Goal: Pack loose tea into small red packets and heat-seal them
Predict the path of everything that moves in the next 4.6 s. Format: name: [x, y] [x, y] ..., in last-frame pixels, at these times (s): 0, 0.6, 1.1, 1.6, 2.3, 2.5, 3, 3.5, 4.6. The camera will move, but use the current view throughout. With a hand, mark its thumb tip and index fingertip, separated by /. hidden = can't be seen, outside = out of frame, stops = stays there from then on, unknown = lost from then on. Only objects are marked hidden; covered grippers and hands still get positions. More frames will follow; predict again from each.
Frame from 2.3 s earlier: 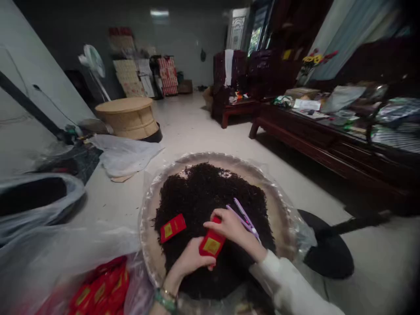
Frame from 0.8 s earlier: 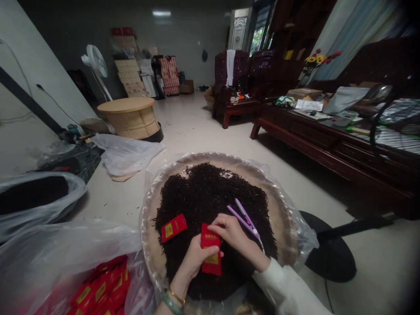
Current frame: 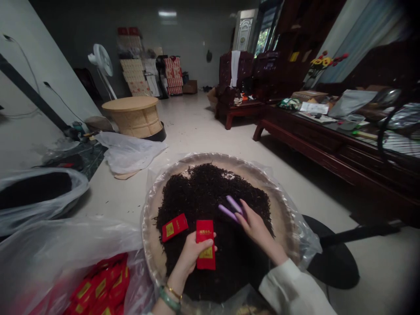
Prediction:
purple heat-sealing iron: [235, 213] [223, 224] [217, 233] [217, 231] [217, 230] [216, 232] stops
small red tea packet: [205, 245] [206, 248] [209, 253] [209, 255] [209, 255] [209, 258] [208, 261] stops
left hand: [215, 240]/[212, 234] [214, 242]/[212, 234] [219, 247]/[217, 240] [203, 228]/[219, 242] [203, 228]/[219, 239] [203, 225]/[211, 220] [207, 227]/[213, 226] stops
right hand: [237, 214]/[236, 200] [223, 231]/[219, 218] [218, 244]/[214, 235] [218, 233]/[219, 239] [217, 232]/[218, 238] [216, 235]/[214, 237] [214, 237]/[211, 234] [215, 238]/[212, 237] [214, 239]/[212, 239]

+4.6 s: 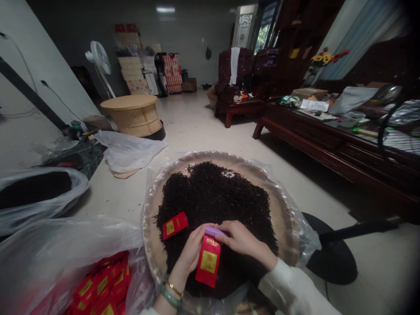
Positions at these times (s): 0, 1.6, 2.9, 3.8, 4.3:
purple heat-sealing iron: [216, 232] [233, 220] stops
small red tea packet: [209, 260] [145, 242] hidden hidden hidden
small red tea packet: [175, 225] [180, 221] [198, 247] [202, 243] [199, 265]
left hand: [207, 226]/[214, 226] [177, 226]/[177, 213] [192, 231]/[196, 229] [206, 245]/[206, 228] [204, 246]/[212, 239]
right hand: [214, 236]/[212, 236] [200, 239]/[187, 230] [205, 232]/[198, 226] [203, 256]/[199, 259] [203, 255]/[209, 265]

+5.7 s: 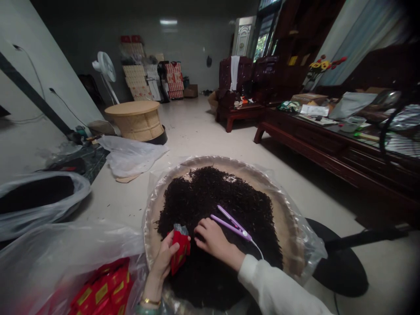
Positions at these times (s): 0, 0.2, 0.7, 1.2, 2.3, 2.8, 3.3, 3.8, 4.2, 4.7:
small red tea packet: [180, 249] [183, 245] [203, 233] [203, 232] [205, 247] [208, 253] [208, 255] [213, 252] [214, 250] [217, 257]
left hand: [178, 243]/[182, 229] [184, 243]/[183, 227] [208, 240]/[202, 222] [211, 236]/[201, 218] [200, 234]/[209, 229] [203, 242]/[214, 240] [203, 242]/[213, 238] [223, 260]/[220, 244] [223, 258]/[219, 242] [225, 269]/[222, 249]
right hand: [196, 240]/[194, 236] [209, 215]/[208, 215] [234, 198]/[221, 201] [222, 212]/[202, 204] [211, 236]/[206, 230] [215, 230]/[209, 226] [208, 241]/[210, 248] [212, 228]/[214, 230] [215, 226]/[215, 221] [207, 234]/[218, 240]

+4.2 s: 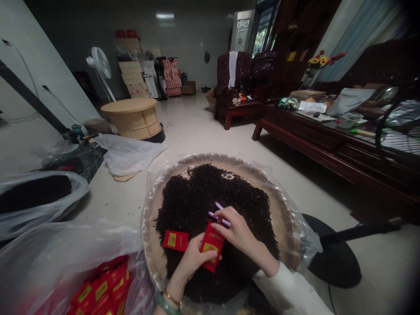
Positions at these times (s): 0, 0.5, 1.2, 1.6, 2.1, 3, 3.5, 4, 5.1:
purple heat-sealing iron: [222, 216] [222, 216] [223, 217] [223, 220] [215, 236] [212, 232] [218, 225] [215, 227] [215, 223]
small red tea packet: [211, 247] [214, 253] [207, 251] [207, 251] [209, 258] [208, 260] [208, 252] stops
left hand: [220, 254]/[216, 238] [222, 265]/[219, 245] [215, 245]/[212, 235] [215, 246]/[214, 238] [218, 252]/[218, 244] [211, 236]/[213, 233] [211, 237]/[215, 241] [208, 233]/[217, 243] [204, 231]/[216, 243]
right hand: [212, 223]/[212, 218] [205, 231]/[215, 237] [225, 224]/[225, 214] [227, 226]/[221, 217] [219, 240]/[215, 240] [211, 234]/[211, 237] [216, 226]/[213, 226] [211, 228]/[215, 239] [214, 226]/[214, 219]

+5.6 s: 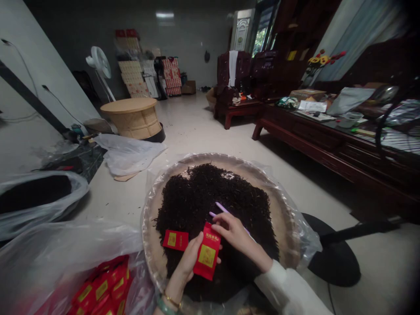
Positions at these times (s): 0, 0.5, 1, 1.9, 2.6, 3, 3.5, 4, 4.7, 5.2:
small red tea packet: [207, 252] [208, 261] [211, 229] hidden hidden hidden hidden hidden hidden hidden
small red tea packet: [176, 240] [176, 240] [174, 240] [192, 248] [205, 264] [203, 260] [207, 247] [207, 256] [200, 250] [172, 235]
left hand: [204, 230]/[216, 239] [206, 232]/[207, 237] [185, 228]/[188, 223] [192, 242]/[194, 239] [202, 234]/[206, 239] [205, 239]/[203, 245] [204, 240]/[205, 245] [204, 246]/[208, 252] [198, 253]/[200, 237] [178, 234]/[168, 224]
right hand: [214, 223]/[214, 223] [211, 236]/[206, 235] [218, 220]/[215, 221] [206, 242]/[196, 226] [212, 239]/[210, 249] [212, 247]/[214, 257] [204, 254]/[206, 254] [204, 268]/[212, 274] [200, 246]/[194, 260] [192, 249]/[193, 220]

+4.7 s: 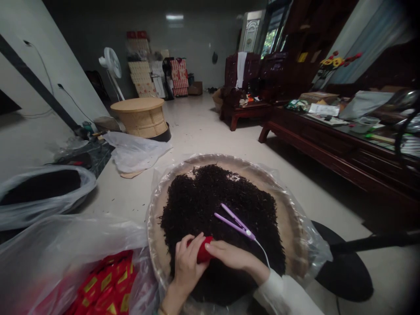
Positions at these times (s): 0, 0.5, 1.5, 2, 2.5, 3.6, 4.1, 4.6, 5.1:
small red tea packet: [205, 249] [177, 233] [185, 232] [193, 232] [174, 227] [203, 232] [205, 232] [199, 234] [181, 229]
left hand: [202, 252]/[205, 237] [183, 233]/[173, 222] [191, 233]/[182, 220] [196, 233]/[189, 219] [181, 227]/[170, 217] [206, 235]/[200, 220] [209, 234]/[202, 220] [206, 233]/[198, 220] [190, 227]/[178, 218]
right hand: [205, 245]/[199, 259] [195, 248]/[197, 220] [207, 218]/[206, 213] [227, 203]/[217, 205] [190, 232]/[189, 220] [233, 202]/[227, 202] [234, 204]/[212, 206] [224, 217]/[216, 219] [212, 231]/[206, 225]

